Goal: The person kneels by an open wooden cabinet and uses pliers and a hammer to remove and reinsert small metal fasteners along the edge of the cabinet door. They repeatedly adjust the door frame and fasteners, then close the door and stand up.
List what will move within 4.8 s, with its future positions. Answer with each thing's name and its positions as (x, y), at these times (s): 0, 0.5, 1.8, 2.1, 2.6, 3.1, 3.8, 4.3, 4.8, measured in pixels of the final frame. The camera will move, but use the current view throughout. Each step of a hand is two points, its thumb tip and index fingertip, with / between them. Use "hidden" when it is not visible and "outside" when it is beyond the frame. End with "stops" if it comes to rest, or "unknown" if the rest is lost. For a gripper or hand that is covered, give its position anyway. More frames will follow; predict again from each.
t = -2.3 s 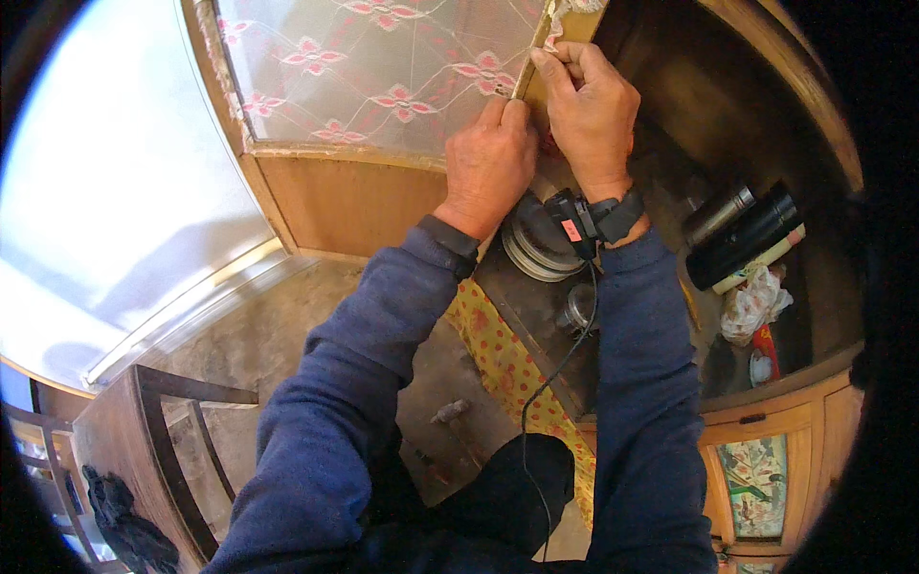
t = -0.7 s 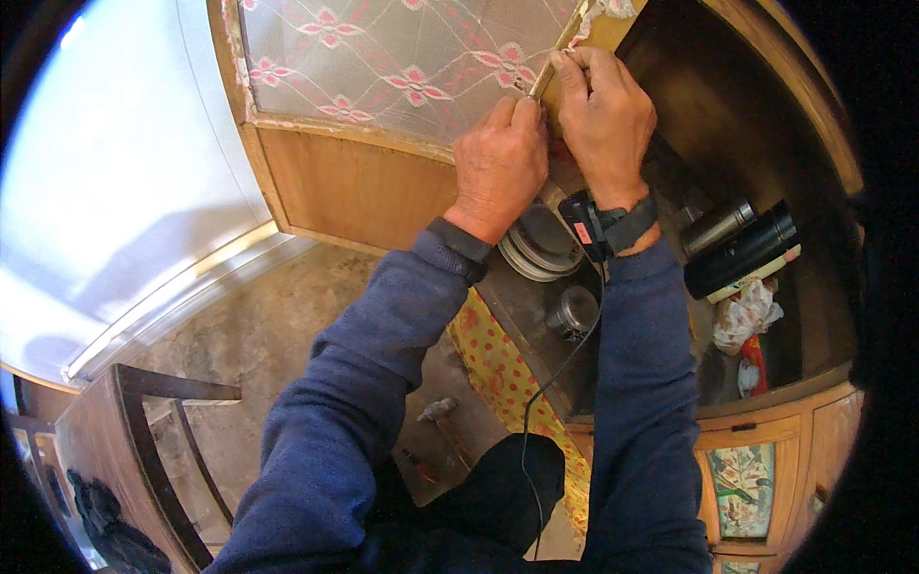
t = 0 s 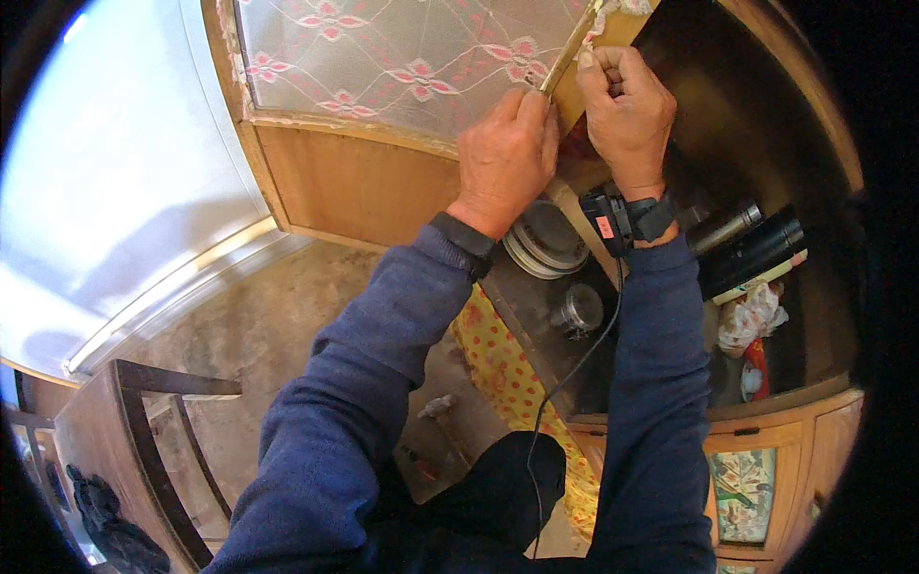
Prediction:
right hand: (581, 61)/(591, 59) (568, 62)/(582, 59) (561, 65)/(576, 61) (562, 70)/(574, 65) (570, 72)/(585, 72) (560, 76)/(574, 74) (565, 78)/(583, 80) (577, 77)/(583, 79) (578, 70)/(581, 75)

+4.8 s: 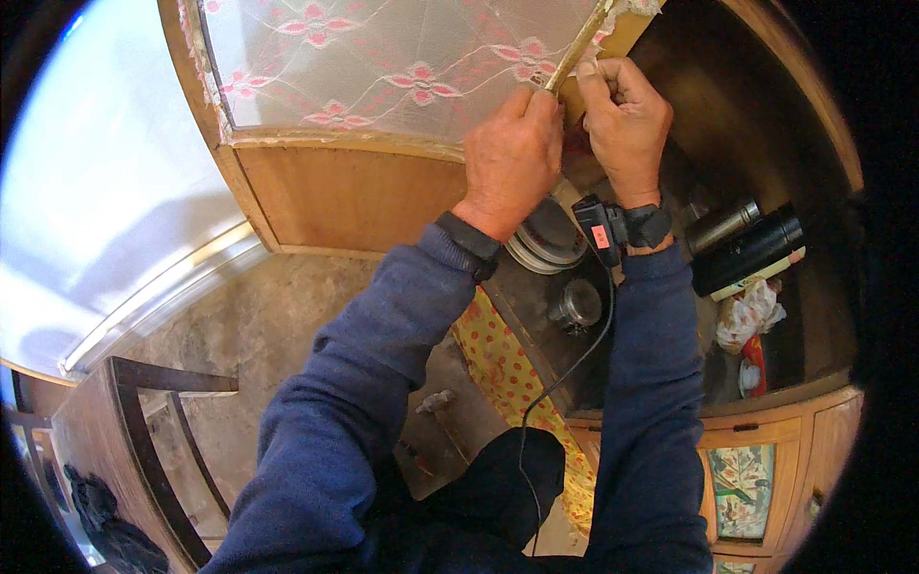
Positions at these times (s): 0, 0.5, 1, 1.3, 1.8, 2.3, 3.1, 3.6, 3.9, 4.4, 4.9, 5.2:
small metal nail: hidden hidden hidden hidden hidden hidden hidden hidden hidden (578, 217) (592, 212) (597, 209)
left hand: (559, 116)/(548, 117) (560, 115)/(551, 117) (554, 125)/(549, 120) (564, 114)/(556, 111) (559, 118)/(553, 113) (573, 133)/(567, 124) (554, 217)/(545, 215) (558, 219)/(548, 217) (561, 212)/(555, 217) (567, 208)/(577, 215) (581, 212)/(585, 216) (586, 201)/(592, 208)
right hand: (581, 68)/(584, 73) (586, 66)/(585, 73) (576, 68)/(580, 74) (588, 62)/(586, 69) (586, 66)/(582, 78) (629, 83)/(625, 87) (629, 218)/(634, 217) (626, 230)/(630, 229) (626, 219)/(630, 218) (587, 229)/(590, 224) (598, 223)/(595, 204) (604, 221)/(604, 201)

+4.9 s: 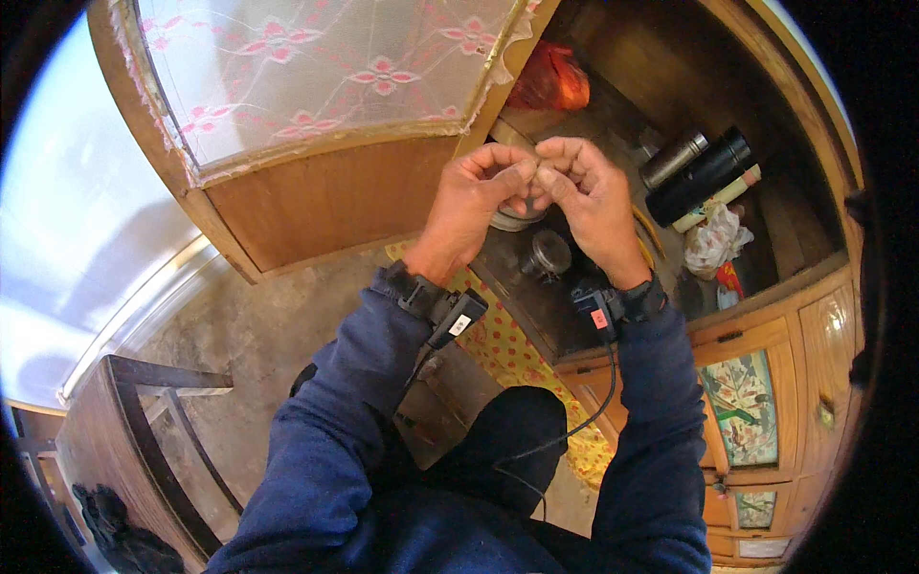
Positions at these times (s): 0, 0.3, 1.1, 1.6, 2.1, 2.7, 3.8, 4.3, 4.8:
wooden cabinet door with floral mesh panel: (333, 98) (333, 98) (333, 98) (346, 95) (348, 93) (349, 92) (306, 195) (291, 214) (327, 106)
small metal nail: (537, 162) (540, 158) outside outside outside hidden hidden hidden hidden
left hand: (527, 163)/(531, 167) (528, 153)/(536, 159) (139, 160)/(120, 161) (150, 142)/(163, 133) (152, 145)/(167, 138) (153, 144)/(167, 139) (145, 147)/(156, 142) (143, 165)/(136, 157) (473, 161)/(467, 138)
right hand: (545, 171)/(539, 154) (549, 168)/(546, 150) outside outside outside outside (510, 257)/(503, 249) (465, 414)/(468, 400) (456, 392)/(461, 378)

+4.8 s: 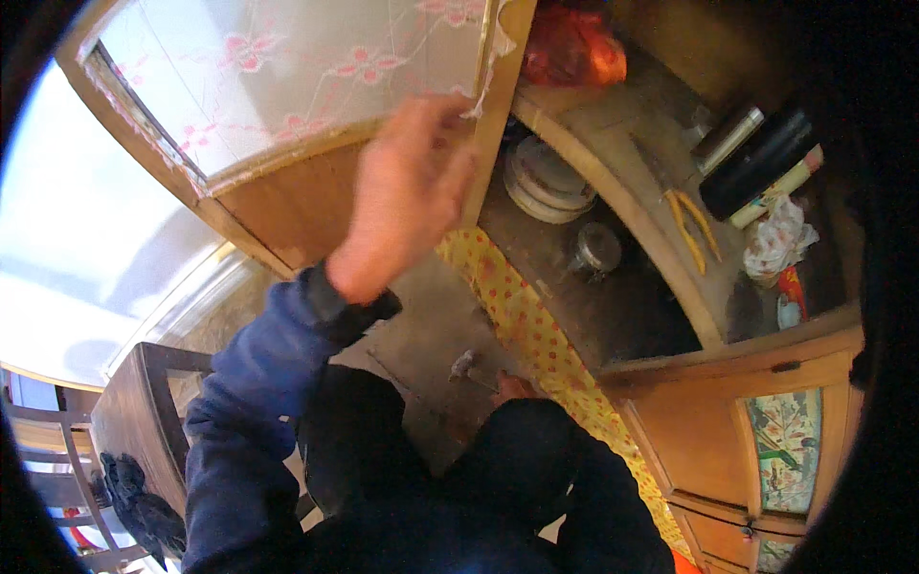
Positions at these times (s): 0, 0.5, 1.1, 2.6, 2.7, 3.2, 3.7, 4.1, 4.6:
wooden cabinet door with floral mesh panel: (319, 100) (319, 100) (328, 90) (334, 94) (337, 94) (342, 93) (345, 91) (350, 91) (356, 92)
hammer with wooden handle: (478, 377) (529, 325) (697, 29) outside outside outside outside outside outside
left hand: (470, 138)/(464, 114) (478, 61)/(523, 85) outside outside outside outside stops
right hand: (494, 394)/(501, 380) (541, 355)/(541, 336) (678, 212)/(642, 210) outside outside outside outside outside outside

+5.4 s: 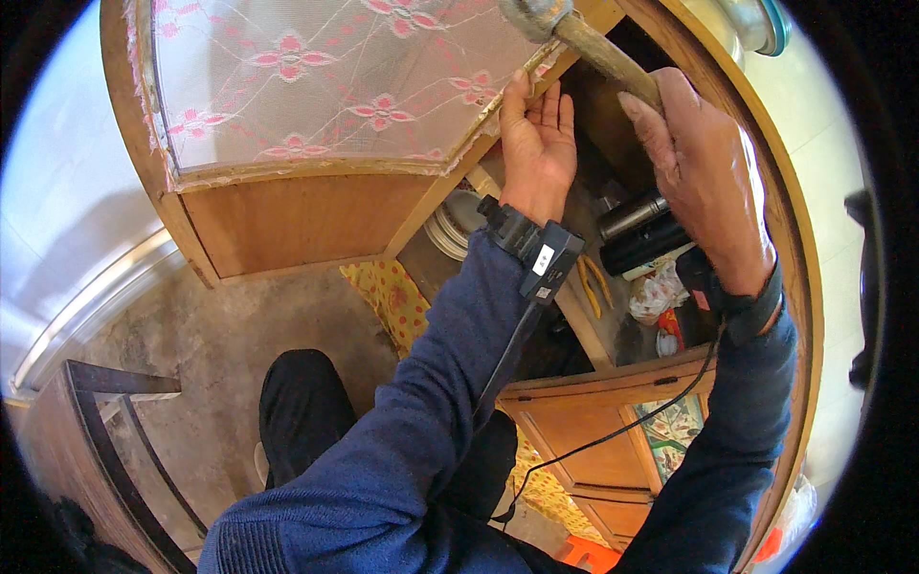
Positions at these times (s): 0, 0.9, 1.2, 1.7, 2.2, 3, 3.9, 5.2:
wooden cabinet door with floral mesh panel: (335, 121) (335, 117) (343, 125) (297, 223) stops
hammer with wooden handle: (589, 43) (635, 91) (622, 235) (472, 318) (414, 331) (417, 398) (408, 422) (395, 414)
left hand: (514, 75)/(522, 78) (519, 78)/(527, 78) (517, 115)/(544, 122) (361, 221)/(366, 234) (473, 328)/(469, 327) (287, 269)/(293, 229) (225, 289)/(227, 294) (255, 436)/(251, 439)
right hand: (631, 105)/(659, 107) (646, 152)/(670, 162) (617, 286)/(617, 278) (487, 345)/(493, 344) (463, 348)/(467, 356) (430, 418)/(434, 404) (417, 445)/(424, 434) (407, 434)/(409, 424)

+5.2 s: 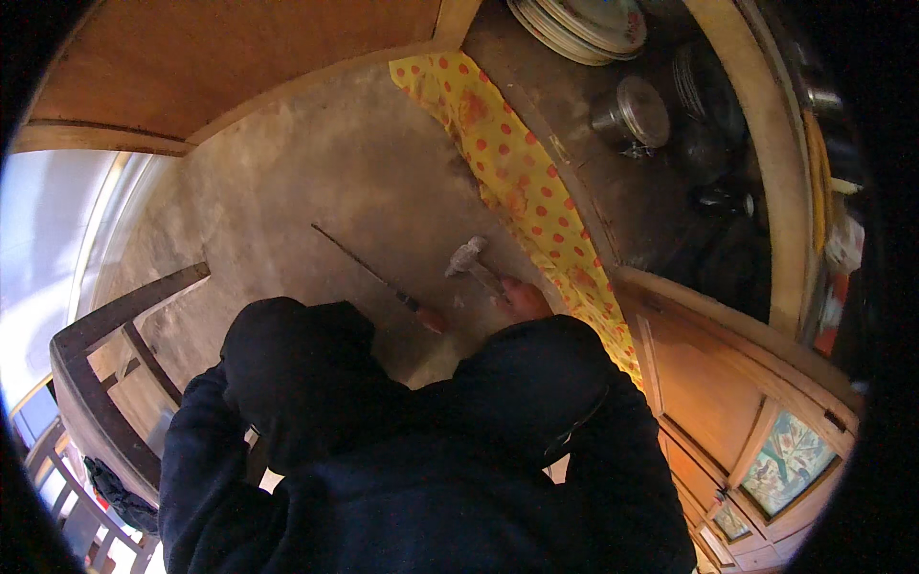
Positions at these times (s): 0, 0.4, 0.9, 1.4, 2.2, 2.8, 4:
long screwdriver with red handle: (391, 287) (391, 287) (391, 287) (391, 287) (391, 287) (391, 287) (410, 259)
left hand: (310, 314)/(306, 317) (310, 316)/(307, 321) (316, 326)/(313, 332) (134, 390)/(125, 371) (201, 494)/(151, 486) (194, 497)/(153, 493) (192, 511)/(167, 508)
right hand: (494, 300)/(498, 285) (495, 290)/(502, 281) (527, 230)/(517, 233) (396, 251)/(394, 244) (369, 257)/(373, 252) (331, 223)/(333, 216) (437, 288)/(450, 278)

